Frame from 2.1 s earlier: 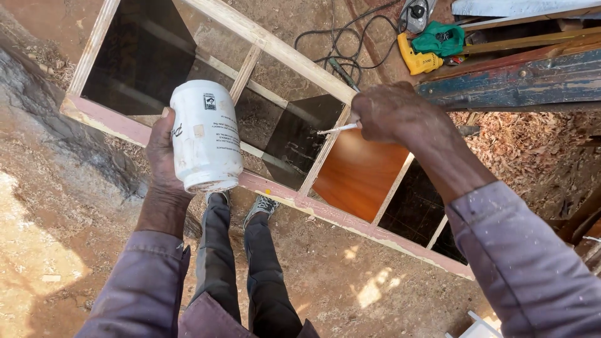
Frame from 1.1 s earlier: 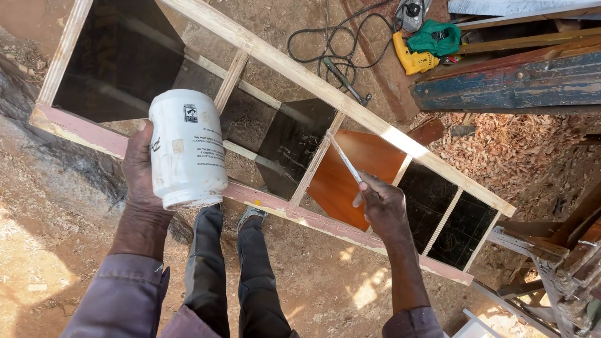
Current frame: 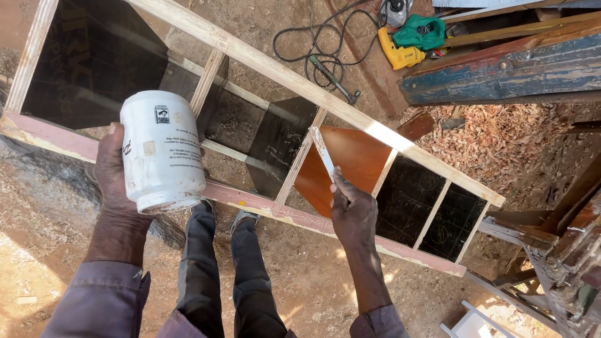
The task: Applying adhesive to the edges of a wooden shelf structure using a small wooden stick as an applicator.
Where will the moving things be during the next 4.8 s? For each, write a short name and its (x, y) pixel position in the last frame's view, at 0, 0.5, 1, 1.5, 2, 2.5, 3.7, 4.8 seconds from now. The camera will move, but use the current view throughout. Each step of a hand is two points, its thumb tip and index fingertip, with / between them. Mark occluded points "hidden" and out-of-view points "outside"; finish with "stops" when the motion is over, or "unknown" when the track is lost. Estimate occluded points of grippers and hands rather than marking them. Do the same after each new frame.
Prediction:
flat wooden applicator stick: (329, 165) (321, 175) (309, 182) (313, 170) (321, 168) (312, 175) (304, 187) (302, 211)
left hand: (118, 131)/(137, 123) (119, 130)/(142, 118) (126, 133)/(152, 114) (125, 134)/(149, 118) (120, 134)/(146, 117) (120, 133)/(146, 117) (121, 130)/(150, 112) (112, 130)/(157, 116)
right hand: (334, 191)/(337, 172) (325, 204)/(327, 181) (306, 211)/(309, 195) (312, 198)/(314, 180) (319, 193)/(322, 177) (311, 206)/(316, 184) (311, 216)/(308, 193) (313, 243)/(312, 212)

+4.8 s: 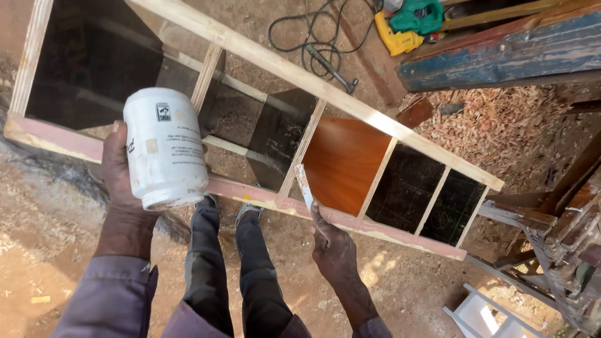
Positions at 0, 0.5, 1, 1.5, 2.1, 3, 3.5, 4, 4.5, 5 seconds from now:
white plastic glue jar: (165, 147) (163, 141) (175, 135) (181, 157) (144, 250) (123, 203) (76, 235) (160, 245) (207, 229) (243, 219)
flat wooden applicator stick: (308, 198) (305, 195) (291, 192) (333, 164) (313, 146) (336, 232) (343, 289) outside (269, 324) (313, 334)
left hand: (123, 122)/(164, 108) (121, 121)/(148, 110) (131, 120)/(157, 107) (141, 138)/(165, 134) (107, 237)/(130, 229) (46, 175)/(116, 153) outside/(28, 168) (55, 232)/(149, 188) (141, 206)/(188, 179) (200, 191)/(240, 174)
right hand: (320, 229)/(318, 198) (316, 237)/(318, 200) (307, 230)/(300, 200) (344, 182)/(339, 176) (332, 148)/(326, 143) (355, 274)/(346, 230) outside/(356, 281) outside (317, 333)/outside (307, 303)/(302, 296)

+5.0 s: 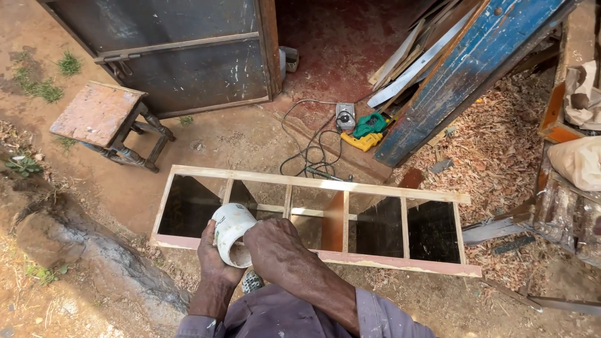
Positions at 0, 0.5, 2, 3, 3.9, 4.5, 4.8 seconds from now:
white plastic glue jar: (237, 235) (236, 236) (208, 235) (212, 236) stops
flat wooden applicator stick: (250, 248) (268, 249) (307, 236) (307, 203) (301, 204) (304, 200) (300, 210)
left hand: (213, 220)/(232, 214) (210, 222)/(237, 219) (190, 227)/(202, 223) (193, 229)/(199, 229) (195, 228)/(202, 226) stops
right hand: (262, 256)/(260, 255) (289, 255)/(304, 258) (313, 246)/(314, 239) (316, 216)/(312, 204) (307, 212)/(305, 205) (315, 215)/(309, 200) (307, 227)/(305, 211)

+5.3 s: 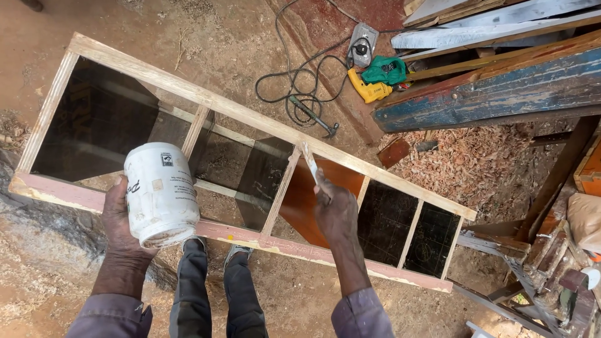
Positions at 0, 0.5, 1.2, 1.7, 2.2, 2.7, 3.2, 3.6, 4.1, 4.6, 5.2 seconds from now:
flat wooden applicator stick: (314, 170) (296, 208) (302, 176) (304, 200) (282, 215) (299, 184) (281, 222) (295, 220) (284, 210) (295, 189) (282, 247)
right hand: (320, 196)/(319, 175) (307, 234)/(307, 207) (308, 189)/(309, 186) (310, 220)/(306, 204) (280, 243)/(284, 222) (301, 205)/(301, 190) (278, 255)/(280, 235) (295, 249)/(298, 221) (279, 238)/(282, 219) (296, 214)/(295, 207) (288, 279)/(288, 247)

